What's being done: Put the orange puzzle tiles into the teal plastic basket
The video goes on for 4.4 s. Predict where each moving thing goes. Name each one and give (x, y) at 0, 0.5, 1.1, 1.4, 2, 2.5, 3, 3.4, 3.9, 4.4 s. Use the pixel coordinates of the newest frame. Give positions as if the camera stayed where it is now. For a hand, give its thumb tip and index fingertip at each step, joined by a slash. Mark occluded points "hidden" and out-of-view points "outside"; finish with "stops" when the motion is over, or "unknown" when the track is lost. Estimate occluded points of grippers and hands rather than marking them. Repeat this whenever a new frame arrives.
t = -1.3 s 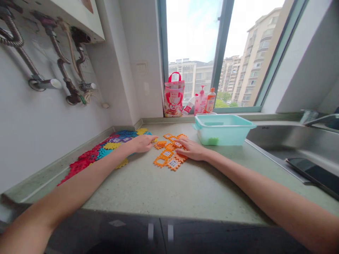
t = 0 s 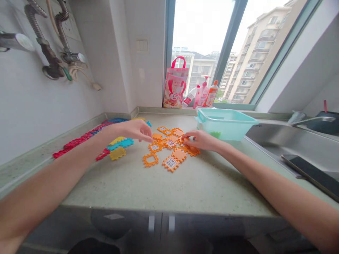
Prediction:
orange square frame tile: (150, 160) (150, 160) (150, 160) (150, 160) (155, 168) (161, 164) (161, 164) (157, 170) (157, 169) (160, 164)
small white window insert: hidden hidden hidden hidden hidden hidden (165, 142) (166, 153) (166, 159) (165, 159)
left hand: (152, 142)/(148, 141) (92, 152)/(74, 158) (118, 130)/(117, 131) (122, 133)/(119, 133) (121, 136)/(119, 134) (135, 125)/(133, 124) (163, 150)/(162, 148) (150, 173)/(161, 163) (155, 180)/(157, 165) (160, 174)/(160, 159)
right hand: (184, 142)/(181, 141) (184, 143)/(181, 141) (179, 147)/(172, 146) (179, 149)/(172, 149) (159, 174)/(157, 173) (163, 148)/(159, 147) (167, 145)/(164, 143) (166, 153)/(162, 149) (163, 165)/(159, 152) (162, 160)/(159, 158)

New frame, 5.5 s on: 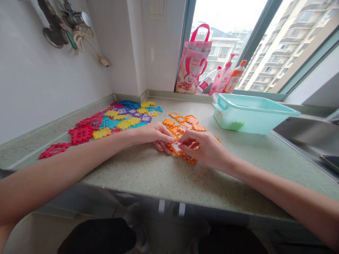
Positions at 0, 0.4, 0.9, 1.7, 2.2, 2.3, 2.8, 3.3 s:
left hand: (178, 145)/(176, 147) (180, 146)/(176, 148) (175, 145)/(169, 149) (178, 144)/(169, 148) (176, 146)/(166, 149) stops

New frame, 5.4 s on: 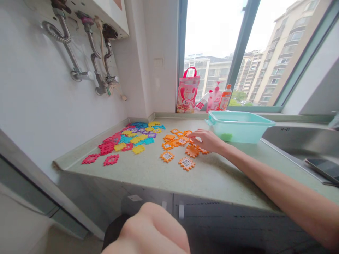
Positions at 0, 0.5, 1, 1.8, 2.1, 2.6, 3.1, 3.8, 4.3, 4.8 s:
stack of orange puzzle tiles: hidden hidden hidden (168, 136) (168, 136) (168, 136) (166, 137) (164, 140) (162, 139) (166, 142)
stack of orange puzzle tiles: hidden hidden hidden hidden hidden hidden hidden (187, 141) (201, 134) (203, 146)
right hand: (193, 139)/(187, 139) (191, 142)/(185, 141) (197, 137)/(191, 136) (193, 139)/(191, 139) (197, 138)/(194, 137) (194, 138)/(190, 138) (193, 142)/(192, 139) (182, 145)/(181, 142) (201, 136)/(200, 133) (207, 149)/(201, 146)

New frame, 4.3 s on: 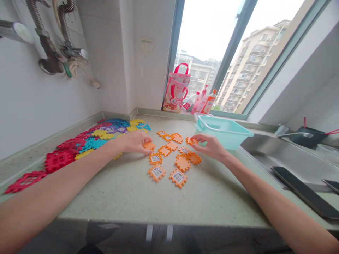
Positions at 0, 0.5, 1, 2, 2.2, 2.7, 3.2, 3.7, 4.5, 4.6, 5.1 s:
stack of orange puzzle tiles: (148, 146) (155, 151) (159, 151) (162, 168) (164, 172) (167, 177) (173, 177) (172, 176) (165, 156) stops
stack of orange puzzle tiles: (192, 141) (194, 155) (193, 155) (187, 154) (184, 161) (186, 161) (185, 161) (187, 159) (192, 145) (192, 145) (188, 157)
left hand: (151, 151)/(151, 144) (156, 157)/(158, 148) (159, 157)/(160, 147) (157, 183)/(169, 169) (165, 194)/(171, 167) (168, 193)/(166, 177) (177, 188)/(181, 175) (175, 186)/(173, 176) (170, 163)/(167, 156) (169, 163)/(167, 156) (168, 161)/(166, 152)
right hand: (193, 143)/(191, 139) (199, 159)/(192, 155) (197, 161)/(191, 153) (190, 161)/(186, 150) (186, 170)/(176, 158) (184, 169)/(178, 158) (182, 167)/(178, 161) (183, 163)/(179, 156) (186, 147)/(185, 142) (186, 148)/(185, 143) (182, 162)/(178, 153)

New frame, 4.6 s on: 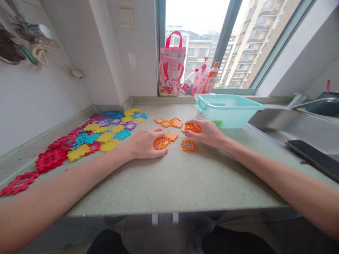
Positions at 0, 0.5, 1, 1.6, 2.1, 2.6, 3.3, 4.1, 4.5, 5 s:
stack of orange puzzle tiles: (160, 143) (161, 142) (160, 140) (161, 127) (166, 122) (167, 126) stops
stack of orange puzzle tiles: (192, 128) (188, 142) (174, 139) (177, 120) (178, 120) (178, 122) (222, 87) (229, 96) stops
left hand: (168, 150)/(165, 143) (167, 149)/(164, 139) (163, 147)/(164, 139) (163, 133)/(164, 123) (171, 128)/(166, 121) (172, 132)/(167, 122) stops
right hand: (185, 132)/(184, 127) (182, 147)/(177, 139) (171, 144)/(168, 138) (172, 123)/(172, 117) (175, 127)/(172, 119) (178, 129)/(173, 118) (218, 97)/(215, 82) (224, 102)/(224, 94) stops

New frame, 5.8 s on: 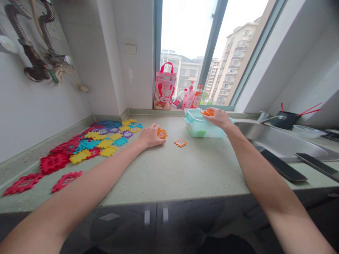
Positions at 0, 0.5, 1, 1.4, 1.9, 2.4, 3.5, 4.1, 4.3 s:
stack of orange puzzle tiles: (208, 112) (208, 113) (210, 134) stops
orange tile with white window: (180, 143) (180, 143) (180, 143) (180, 143) (180, 143) (178, 145) (180, 143) (175, 147) (175, 146)
left hand: (165, 140)/(160, 132) (165, 140)/(160, 131) (166, 140)/(160, 132) (165, 140)/(160, 132) (165, 139)/(159, 131) (166, 138)/(160, 130) (208, 112)/(200, 107) (171, 158)/(175, 144) (170, 158)/(173, 145)
right hand: (204, 116)/(205, 111) (203, 116)/(205, 113) (204, 115)/(204, 116) (205, 113)/(202, 112) (174, 135)/(169, 134) (171, 137)/(167, 138) (174, 134)/(174, 137) (171, 131)/(167, 126) (175, 130)/(170, 126)

